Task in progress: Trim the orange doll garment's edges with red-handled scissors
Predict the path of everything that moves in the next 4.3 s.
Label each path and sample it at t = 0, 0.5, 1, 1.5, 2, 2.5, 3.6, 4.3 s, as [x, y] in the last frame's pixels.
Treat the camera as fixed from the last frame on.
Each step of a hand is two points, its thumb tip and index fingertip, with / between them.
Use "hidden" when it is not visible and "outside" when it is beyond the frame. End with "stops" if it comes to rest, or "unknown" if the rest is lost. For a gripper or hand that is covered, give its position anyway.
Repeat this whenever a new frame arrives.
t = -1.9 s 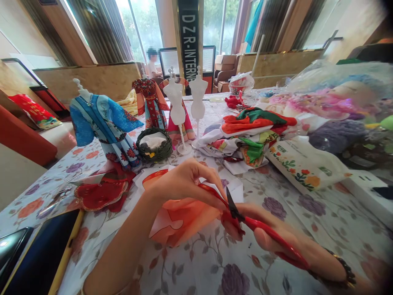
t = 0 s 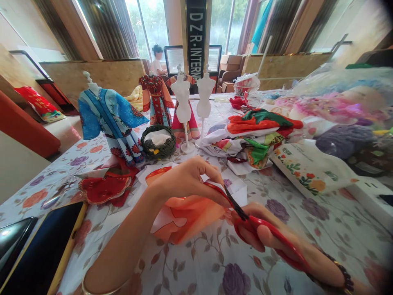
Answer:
red-handled scissors: [253, 225] [252, 223] [253, 224] [252, 224] [251, 225] [247, 219] [249, 213] [251, 215]
orange doll garment fabric with red trim: [189, 210] [188, 210] [188, 211] [188, 211] [187, 211] [186, 210] [186, 198] [186, 204]
left hand: [233, 208]/[227, 200] [232, 208]/[224, 202] [234, 210]/[224, 205] [234, 211]/[225, 206] [231, 211]/[224, 206] [214, 202]/[218, 174] [210, 165]/[217, 167] [208, 179]/[225, 184]
right hand: [255, 227]/[258, 243] [252, 222]/[261, 243] [259, 225]/[257, 241] [256, 224]/[246, 235] [251, 225]/[256, 243] [251, 221]/[249, 236] [251, 208]/[240, 228] [257, 217]/[253, 235]

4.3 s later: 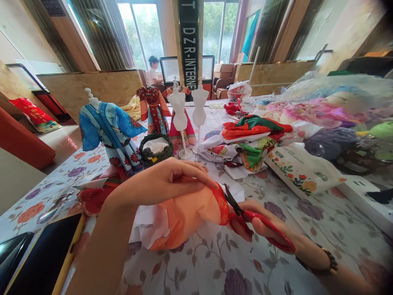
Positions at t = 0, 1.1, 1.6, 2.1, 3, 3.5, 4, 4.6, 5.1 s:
left hand: [206, 186]/[221, 190] [208, 189]/[220, 195] [207, 189]/[220, 195] [205, 188]/[220, 195] [207, 190]/[212, 185] [211, 192]/[215, 183] [212, 187]/[218, 185] [222, 199]/[219, 191] [223, 201]/[214, 194]
right hand: [252, 220]/[251, 238] [250, 218]/[259, 239] [252, 220]/[257, 240] [254, 223]/[251, 237] [250, 224]/[249, 239] [248, 217]/[246, 238] [250, 220]/[248, 239] [246, 219]/[250, 240] [249, 227]/[252, 244]

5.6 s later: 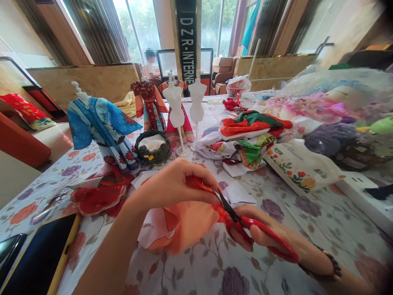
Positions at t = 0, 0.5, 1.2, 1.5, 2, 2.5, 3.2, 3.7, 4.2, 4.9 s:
red-handled scissors: [244, 224] [244, 227] [245, 228] stops
left hand: [220, 202]/[221, 197] [221, 212]/[214, 202] [222, 212]/[214, 202] [223, 211]/[215, 202] [222, 213]/[216, 202] [222, 212]/[216, 202] [221, 215]/[214, 203] [216, 215]/[217, 197] [215, 209]/[215, 203] [220, 212]/[216, 204]
right hand: [247, 226]/[251, 243] [248, 234]/[252, 244] [243, 227]/[246, 248] [245, 227]/[234, 238] [242, 230]/[246, 249] [240, 241]/[248, 249] [239, 232]/[237, 242] [247, 234]/[240, 241] [246, 235]/[245, 247] [249, 236]/[241, 244]

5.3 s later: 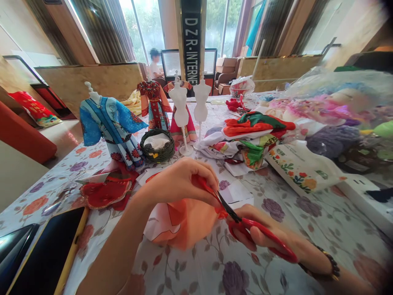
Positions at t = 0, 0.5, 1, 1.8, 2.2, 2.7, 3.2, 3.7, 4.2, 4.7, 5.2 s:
red-handled scissors: [245, 225] [244, 224] [244, 224] [245, 226] [245, 225] [245, 225] [246, 226] [241, 224] [244, 233] [281, 246] [222, 197]
orange doll garment fabric with red trim: [189, 214] [188, 213] [188, 213] [188, 213] [189, 214] [189, 214] [188, 214] [187, 215] [188, 226] [182, 227] [175, 224]
left hand: [223, 207]/[217, 199] [223, 206]/[216, 196] [223, 206]/[216, 198] [222, 205]/[217, 199] [220, 209]/[216, 201] [221, 209]/[216, 201] [221, 209]/[216, 202] [218, 206]/[213, 199] [203, 216]/[207, 186] [179, 256]/[187, 234] [159, 246]/[164, 239]
right hand: [247, 230]/[250, 243] [247, 223]/[250, 241] [245, 222]/[247, 240] [245, 229]/[251, 245] [249, 230]/[249, 244] [250, 228]/[252, 246] [247, 225]/[254, 245] [241, 228]/[251, 244] [240, 245]/[253, 258] [277, 263]/[301, 260] [212, 207]/[219, 206]

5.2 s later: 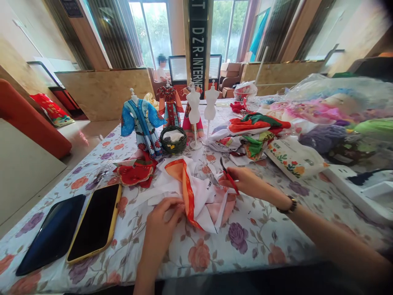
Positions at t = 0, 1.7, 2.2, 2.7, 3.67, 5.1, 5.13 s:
red-handled scissors: [228, 175] [215, 133] [223, 179] [218, 166] [238, 190] [239, 176] [239, 182]
orange doll garment fabric with red trim: [192, 193] [184, 179] [182, 179] [179, 173] [193, 203] [196, 188] [196, 191]
left hand: [182, 206]/[184, 204] [143, 175]/[144, 172] [187, 202]/[189, 188] [167, 180]/[176, 173] [199, 227]/[196, 217] [189, 203]/[186, 208] [192, 210]/[188, 216]
right hand: [220, 182]/[226, 183] [210, 131]/[211, 129] [216, 185]/[225, 185] [212, 166]/[213, 166] [230, 200]/[241, 201] [232, 191]/[242, 186] [233, 195]/[244, 191]

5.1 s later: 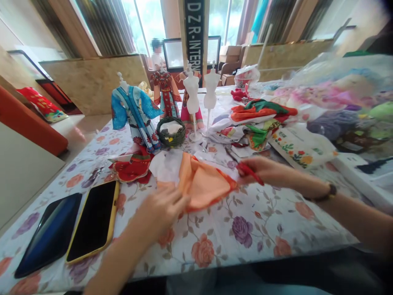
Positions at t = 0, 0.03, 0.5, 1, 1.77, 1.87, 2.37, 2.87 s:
red-handled scissors: [243, 168] [243, 174] [252, 187] [248, 190] [267, 200] [269, 204] [264, 209] [264, 213]
orange doll garment fabric with red trim: [198, 184] [197, 187] [197, 189] [193, 193] stops
left hand: [190, 200]/[187, 204] [194, 207]/[189, 213] [223, 206]/[222, 206] [219, 202]/[211, 183] [234, 203]/[229, 194] [236, 204]/[232, 197] stops
right hand: [236, 184]/[247, 179] [237, 188]/[248, 184] [245, 192]/[254, 195] [242, 196]/[251, 195] [259, 206]/[279, 216] [260, 207]/[280, 220] [256, 203]/[278, 225] [256, 204]/[272, 231]

